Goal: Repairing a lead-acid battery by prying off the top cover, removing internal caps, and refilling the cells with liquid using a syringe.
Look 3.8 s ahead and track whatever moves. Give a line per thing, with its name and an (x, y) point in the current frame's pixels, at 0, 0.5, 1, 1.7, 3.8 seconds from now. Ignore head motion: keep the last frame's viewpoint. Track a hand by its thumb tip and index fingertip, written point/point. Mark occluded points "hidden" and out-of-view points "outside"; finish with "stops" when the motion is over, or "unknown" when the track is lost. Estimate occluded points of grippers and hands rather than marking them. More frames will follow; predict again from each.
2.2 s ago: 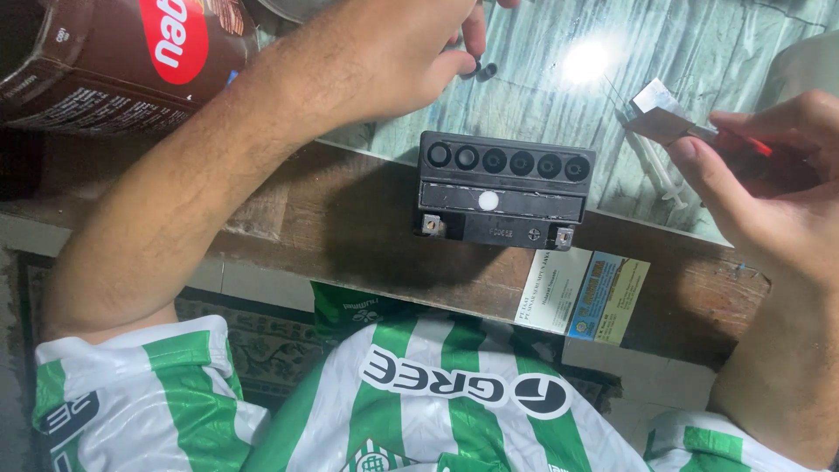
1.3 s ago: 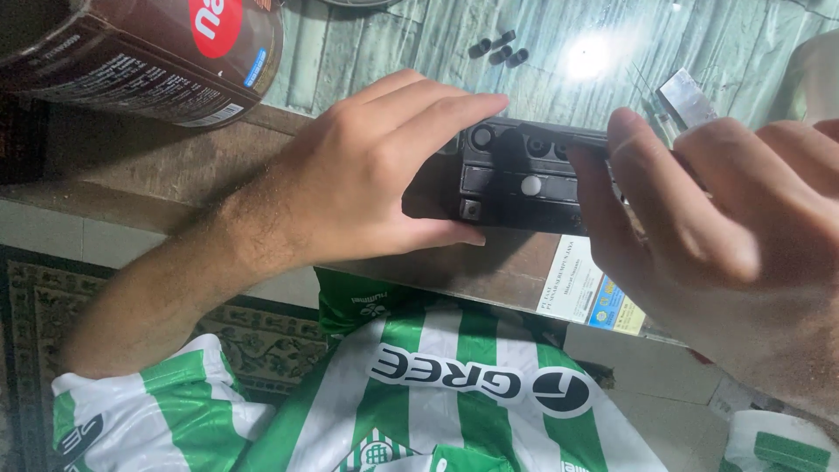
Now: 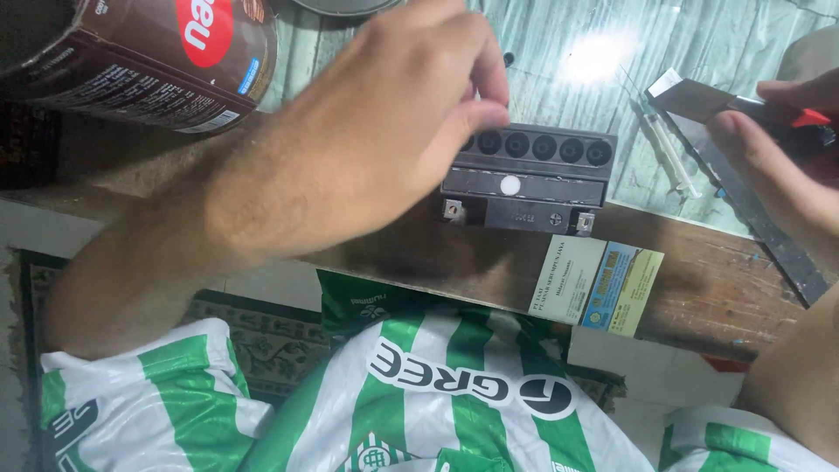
red utility knife: (787, 118) (739, 135) (595, 133) (629, 80) (656, 215)
small black rubber cap: hidden (462, 20) (476, 15) (492, 10) (492, 10)
left hand: (506, 117)/(488, 112) (472, 32)/(472, 15) (450, 57)/(427, 29) (434, 123)/(427, 137) (561, 96)/(551, 43)
right hand: (713, 125)/(759, 99) (667, 153)/(718, 111) (548, 118)/(587, 120) (534, 112)/(581, 100) (694, 157)/(718, 173)

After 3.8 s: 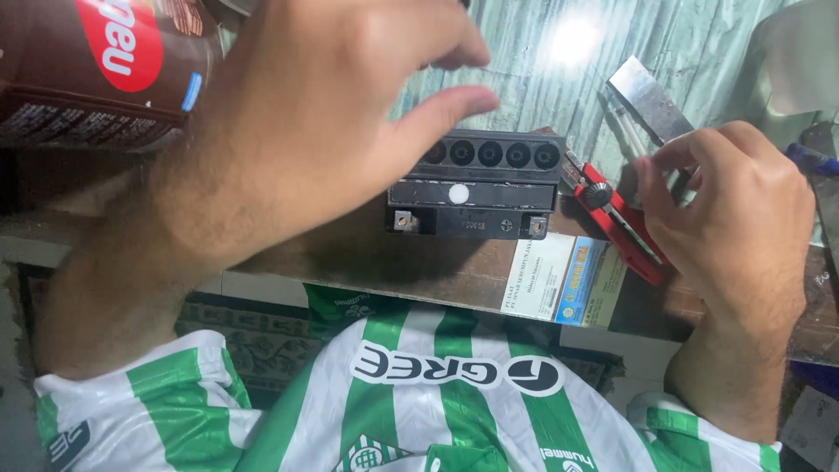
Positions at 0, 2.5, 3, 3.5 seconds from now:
thin clear syringe with white plunger: (631, 135) (621, 123) (601, 136) (624, 112)
left hand: (485, 123)/(464, 75) (581, 171)/(574, 160) (580, 181)/(577, 162) (575, 174)/(566, 170)

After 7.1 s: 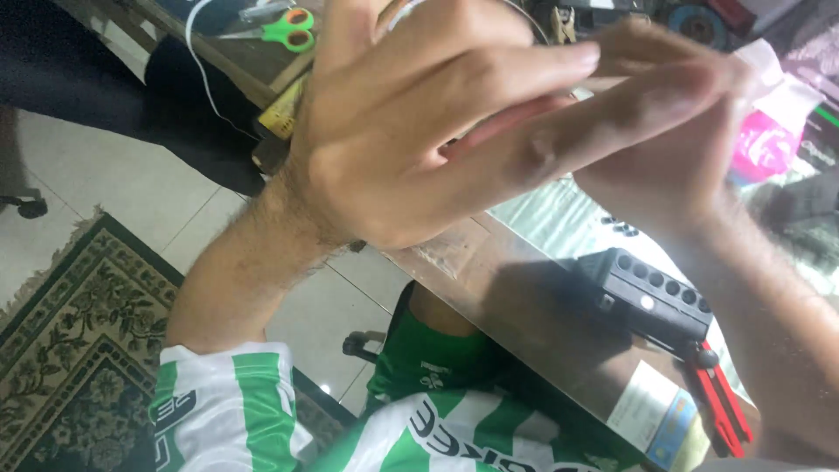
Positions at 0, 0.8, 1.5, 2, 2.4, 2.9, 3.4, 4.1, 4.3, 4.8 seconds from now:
thin clear syringe with white plunger: hidden (502, 123) (494, 120) (599, 148) (698, 174) outside (826, 315) (783, 305) (779, 304) (784, 310)
left hand: (621, 109)/(621, 94) (523, 145)/(508, 111) (510, 118)/(509, 102) (499, 113)/(499, 114) (697, 205)/(727, 140) outside (763, 337)/(806, 301) (735, 313)/(762, 292) (740, 314)/(764, 303) (736, 306)/(748, 307)
right hand: (536, 91)/(572, 79) (503, 96)/(494, 120) (508, 105)/(488, 122) (511, 99)/(496, 140) (658, 117)/(655, 131) outside (800, 299)/(816, 352) (816, 306)/(838, 293) (803, 295)/(816, 300) outside

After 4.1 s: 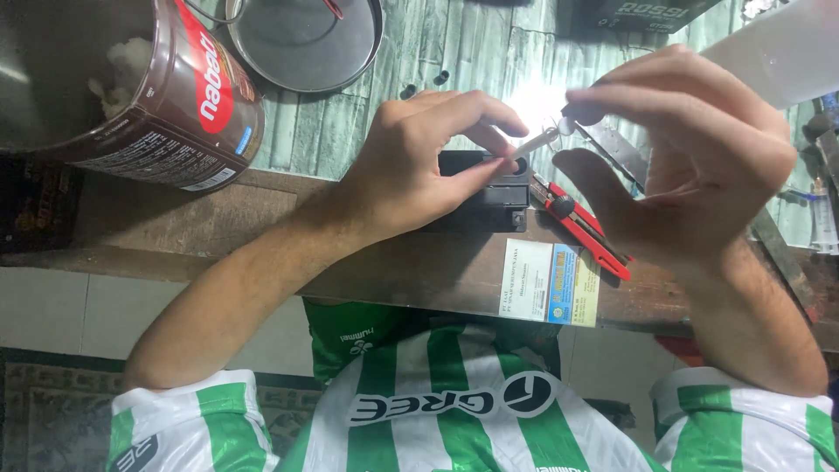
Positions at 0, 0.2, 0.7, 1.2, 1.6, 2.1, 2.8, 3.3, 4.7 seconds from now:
thin clear syringe with white plunger: (541, 139) (537, 140) (546, 144) (565, 136) (563, 126) (566, 124) (570, 122) (573, 124) (552, 132)
left hand: (518, 165)/(518, 133) (520, 165)/(528, 145) (516, 157)/(519, 155) stops
right hand: (562, 126)/(575, 99) (548, 119)/(556, 121) (618, 119)/(601, 162) (660, 71)/(678, 152) (600, 119)/(645, 24) (540, 161)/(581, 64) (542, 158)/(582, 57) (618, 102)/(686, 65) (572, 107)/(659, 74)

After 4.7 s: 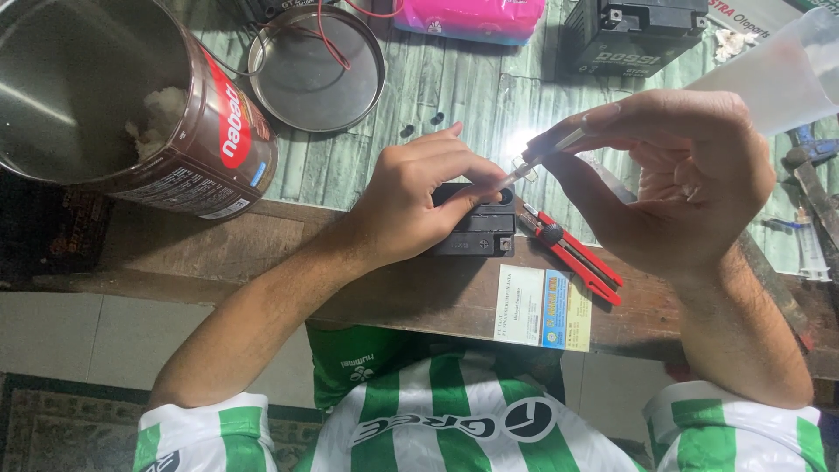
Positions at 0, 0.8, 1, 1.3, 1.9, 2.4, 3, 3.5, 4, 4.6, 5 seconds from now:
thin clear syringe with white plunger: (527, 167) (476, 145) (174, 130) (51, 149) (40, 144) (65, 145) (347, 88) (549, 156) (519, 161) (501, 171) (501, 167)
left hand: (497, 190)/(499, 185) (417, 151)/(385, 125) (195, 111)/(117, 99) (100, 136)/(33, 138) (52, 131)/(26, 134) (58, 144)/(50, 133) (360, 127)/(308, 104) (539, 190)/(524, 166) (517, 185)/(508, 171) (492, 195)/(490, 177) (490, 191)/(482, 176)
right hand: (541, 146)/(604, 121) (575, 210)/(571, 105) (252, 131)/(137, 215) (72, 149)/(67, 186) (39, 137)/(34, 175) (71, 143)/(78, 166) (353, 73)/(371, 56) (535, 154)/(597, 154) (514, 171)/(552, 159) (502, 165)/(523, 159) (508, 152)/(580, 135)

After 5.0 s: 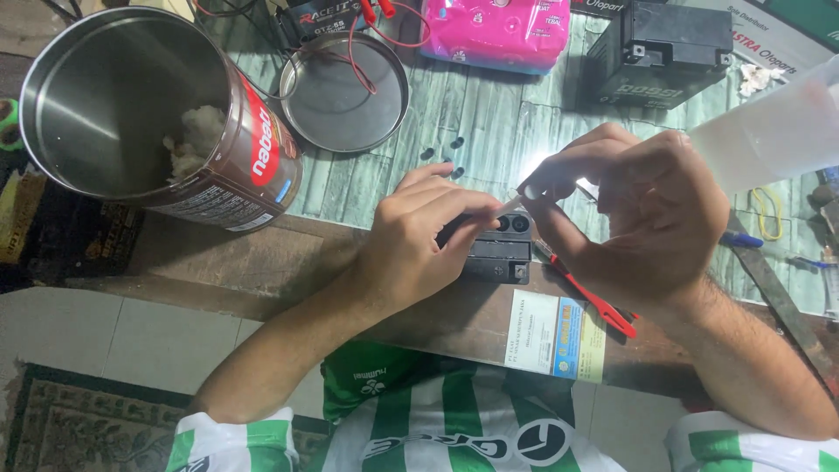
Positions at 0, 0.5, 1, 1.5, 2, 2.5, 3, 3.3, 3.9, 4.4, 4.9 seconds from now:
thin clear syringe with white plunger: (514, 202) (537, 192) (530, 190) (530, 188) (528, 192) (529, 192) (529, 192) (528, 193) (532, 188) (512, 173) (146, 163)
left hand: (503, 223)/(495, 208) (496, 221)/(495, 212) (497, 222)/(494, 209) (497, 220)/(492, 211) (497, 220)/(492, 212) (498, 221)/(493, 213) (497, 220)/(492, 212) (498, 220)/(492, 213) (501, 225)/(494, 211) (427, 188)/(422, 172) (127, 188)/(95, 187)
right hand: (522, 188)/(591, 180) (573, 153)/(617, 148) (543, 214)/(559, 108) (529, 196)/(541, 128) (530, 193)/(533, 143) (535, 191)/(535, 141) (531, 191)/(535, 141) (536, 196)/(537, 139) (520, 226)/(540, 145) (521, 164)/(502, 161) (194, 223)/(131, 214)

